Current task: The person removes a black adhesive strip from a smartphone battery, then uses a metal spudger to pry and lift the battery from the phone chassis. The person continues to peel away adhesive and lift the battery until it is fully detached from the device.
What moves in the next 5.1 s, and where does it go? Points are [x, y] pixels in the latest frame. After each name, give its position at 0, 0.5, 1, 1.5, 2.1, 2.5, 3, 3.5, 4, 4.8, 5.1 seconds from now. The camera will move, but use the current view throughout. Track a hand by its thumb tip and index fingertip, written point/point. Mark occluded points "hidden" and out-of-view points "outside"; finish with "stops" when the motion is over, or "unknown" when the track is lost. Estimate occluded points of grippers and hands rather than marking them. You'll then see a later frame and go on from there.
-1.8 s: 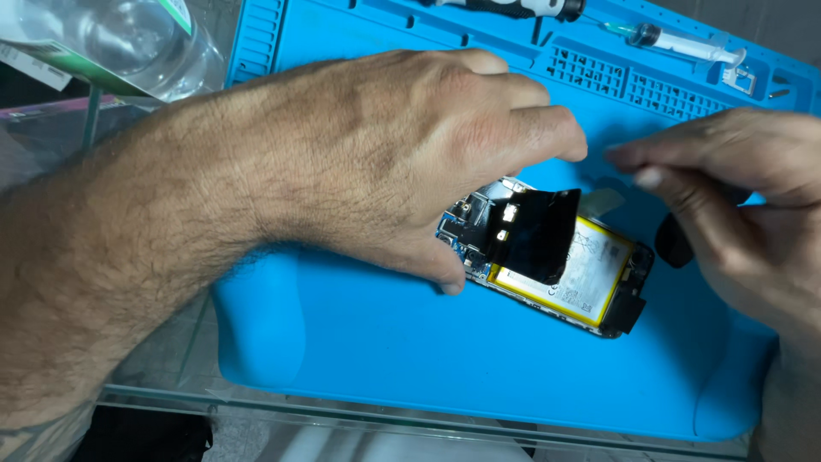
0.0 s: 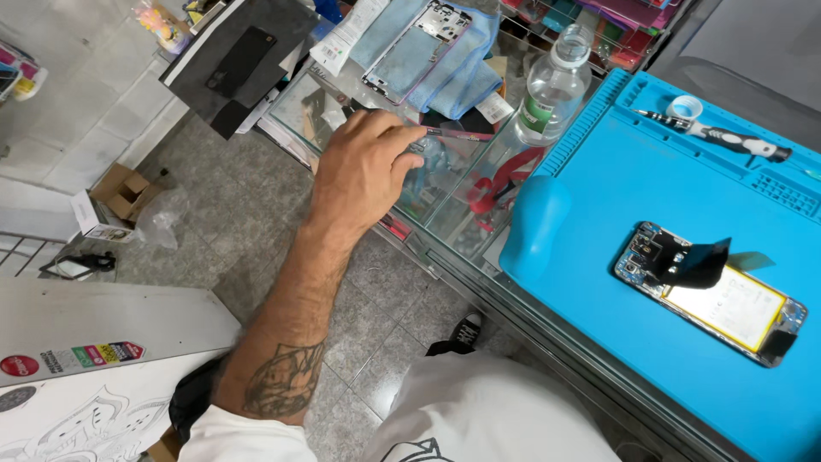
opened smartphone with yellow-edged battery: [708, 293] [708, 293] [708, 293] [708, 293] [700, 275] [700, 295] [689, 296] [689, 297] [693, 293] [697, 286] [698, 287]
clear suction cup with metal ring: hidden [536, 265] [731, 443] [802, 331] [713, 296] [724, 286] [705, 274] [702, 272] [706, 282] [708, 272] [708, 271]
left hand: [422, 162]/[420, 132] [529, 259]/[542, 255] [688, 403]/[685, 374] [666, 301]/[704, 291] [706, 285]/[677, 269] [658, 321]/[677, 248] [654, 310]/[665, 240] [654, 309]/[661, 239] [662, 290]/[651, 248] [659, 249]/[651, 253] [657, 252]/[651, 255]

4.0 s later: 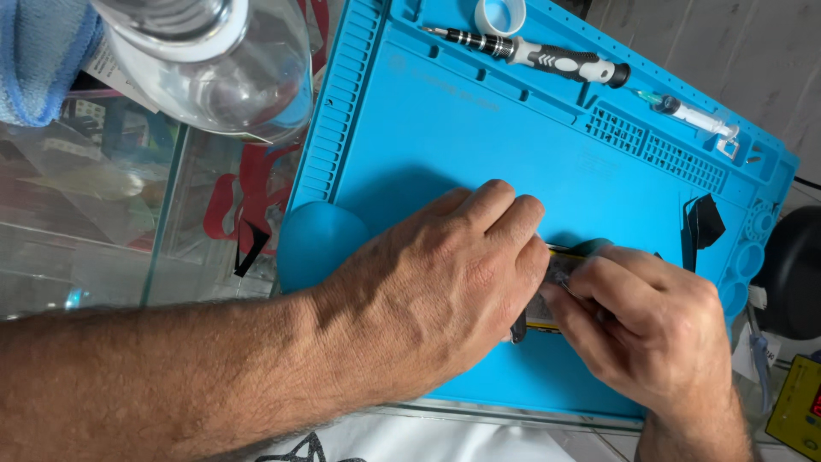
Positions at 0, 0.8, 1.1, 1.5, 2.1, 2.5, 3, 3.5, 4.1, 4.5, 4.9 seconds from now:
opened smartphone with yellow-edged battery: [544, 287] [550, 289] [551, 289] [550, 289] [552, 292] [553, 292] [561, 292] [572, 286] [552, 283] [550, 283] [535, 284]
clear suction cup with metal ring: [557, 275] [562, 276] [563, 275] [563, 275] [565, 278] [566, 277] [573, 278] [578, 303] [565, 273] [601, 298] [727, 316]
left hand: [517, 322]/[497, 272] [507, 277]/[499, 285] [505, 279]/[499, 286] [506, 278]/[500, 284] [506, 279]/[497, 287] [512, 276]/[501, 285] [523, 276]/[512, 282] [560, 288]/[529, 280] [524, 266]/[512, 275] [521, 268]/[510, 272] [512, 319]/[502, 264]
right hand: [557, 292]/[582, 306] [557, 276]/[586, 311] [554, 276]/[586, 313] [552, 276]/[587, 315] [560, 275]/[592, 315] [563, 274]/[593, 318] [564, 279]/[593, 317] [554, 309]/[583, 340] [552, 284]/[580, 311] [607, 297]/[624, 330] [740, 326]/[739, 352]

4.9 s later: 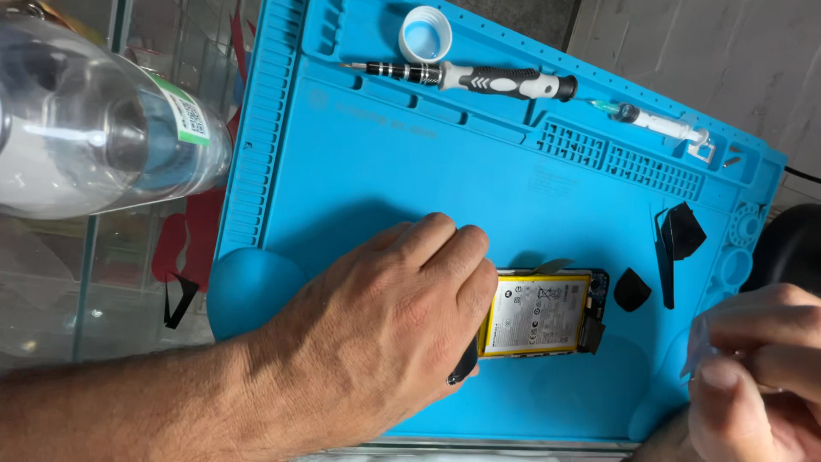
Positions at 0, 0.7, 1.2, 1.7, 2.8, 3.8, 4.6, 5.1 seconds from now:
opened smartphone with yellow-edged battery: [503, 312] [491, 329] stops
clear suction cup with metal ring: [699, 346] [579, 341] [557, 319] [559, 322] [542, 334] [512, 316] [512, 317] [520, 319]
left hand: [474, 355]/[458, 299] [459, 391]/[457, 285] [459, 337]/[450, 309] [459, 377]/[450, 300] [469, 394]/[462, 293] [467, 389]/[452, 295] [458, 348]/[454, 301] [462, 351]/[453, 307]
right hand: [711, 359]/[715, 385] [592, 344]/[603, 352] [563, 310]/[573, 322] [594, 326]/[589, 325] [560, 349]/[568, 348] [513, 324]/[516, 322] [526, 323]/[524, 327] [521, 323]/[536, 349]

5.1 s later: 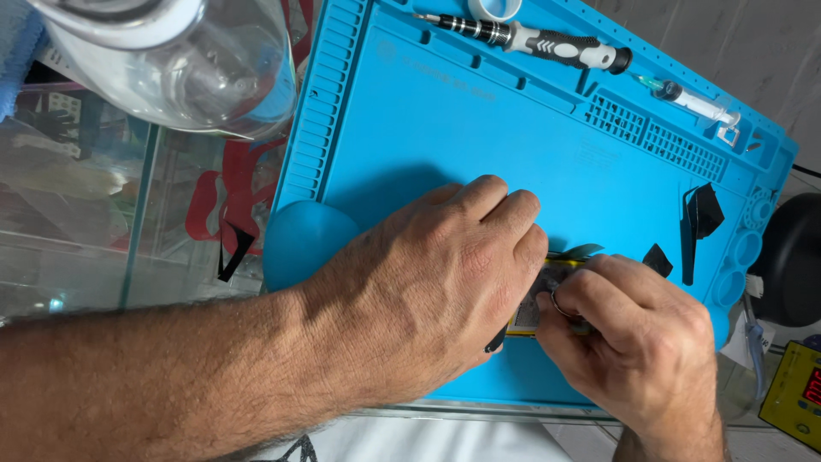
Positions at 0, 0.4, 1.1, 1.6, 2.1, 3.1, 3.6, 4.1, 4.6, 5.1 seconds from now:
opened smartphone with yellow-edged battery: [535, 295] [547, 291] [559, 273] [559, 272] [566, 282] [545, 296] [531, 298] [535, 301] [532, 292] [523, 290]
clear suction cup with metal ring: [549, 290] [556, 284] [564, 280] [566, 279] [572, 292] [553, 291] [553, 291] [553, 291] [553, 291] [542, 284]
left hand: [505, 314]/[499, 270] [499, 287]/[494, 287] [514, 278]/[497, 295] [512, 281]/[503, 295] [536, 275]/[506, 302] [504, 299]/[498, 282] [506, 346]/[485, 264] [506, 349]/[488, 268] [497, 330]/[502, 244] [495, 339]/[495, 246]
right hand: [556, 291]/[571, 315] [556, 276]/[579, 330] [555, 286]/[571, 331] [558, 282]/[572, 327] [558, 297]/[570, 331] [586, 285]/[578, 252] [567, 281]/[545, 249] [566, 259]/[555, 251] [582, 309]/[629, 256] [556, 286]/[572, 273]

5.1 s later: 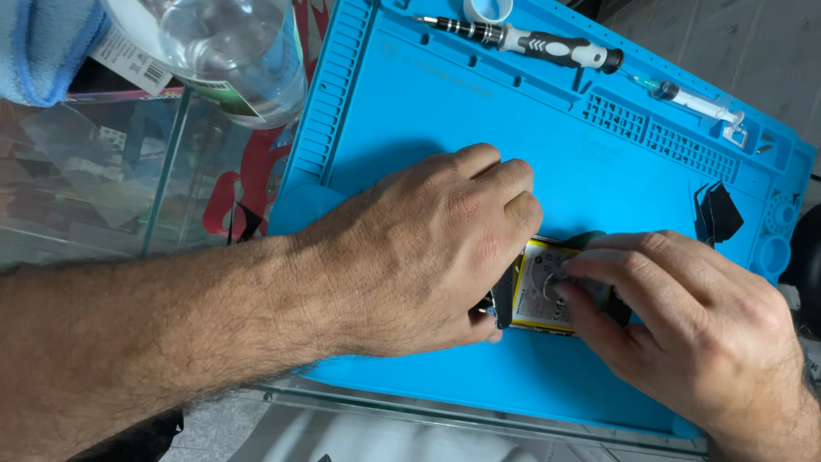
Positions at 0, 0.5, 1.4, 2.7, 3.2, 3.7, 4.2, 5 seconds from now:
opened smartphone with yellow-edged battery: [531, 284] [530, 289] [538, 292] [534, 301] stops
left hand: [505, 338]/[501, 237] [505, 338]/[506, 240] [506, 346]/[503, 247] [511, 337]/[494, 263] [513, 272]/[479, 279] [515, 277]/[483, 279] [508, 267]/[480, 281] [508, 262]/[477, 283]
right hand: [566, 281]/[582, 266] [532, 321]/[590, 272] [607, 288]/[576, 281] [561, 282]/[583, 299] [542, 288]/[571, 309] [543, 287]/[577, 311] [542, 285]/[577, 312] [554, 285]/[586, 319]

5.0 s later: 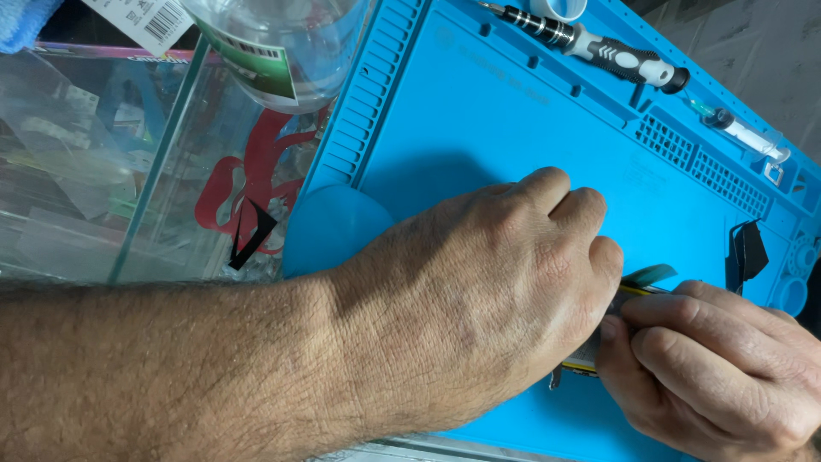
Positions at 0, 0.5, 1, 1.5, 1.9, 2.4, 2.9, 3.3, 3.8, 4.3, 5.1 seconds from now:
opened smartphone with yellow-edged battery: [590, 339] [610, 319] [587, 315] [592, 307] [672, 321] [748, 321] [736, 349] [603, 314] [586, 302] [580, 302] [588, 295]
clear suction cup with metal ring: [612, 312] [684, 307] [754, 302] [793, 284] [787, 228] [771, 220] [772, 214] [758, 289] [610, 294] [595, 290] [597, 287]
left hand: [557, 287]/[518, 308] [568, 315]/[548, 289] [527, 376]/[548, 264] [549, 357]/[546, 262] [625, 354]/[528, 284] [714, 314]/[572, 298] [673, 328]/[558, 302] [544, 371]/[586, 256] [543, 355]/[534, 264] [554, 332]/[519, 283] [554, 306]/[518, 290]
right hand: [599, 315]/[632, 355] [609, 269]/[637, 272] [758, 326]/[779, 341] [796, 297]/outside [783, 230]/outside [771, 214]/[800, 212] [770, 219]/[799, 208] [776, 300]/[784, 286] [639, 311]/[631, 288] [628, 311]/[612, 292] [616, 318]/[633, 277]

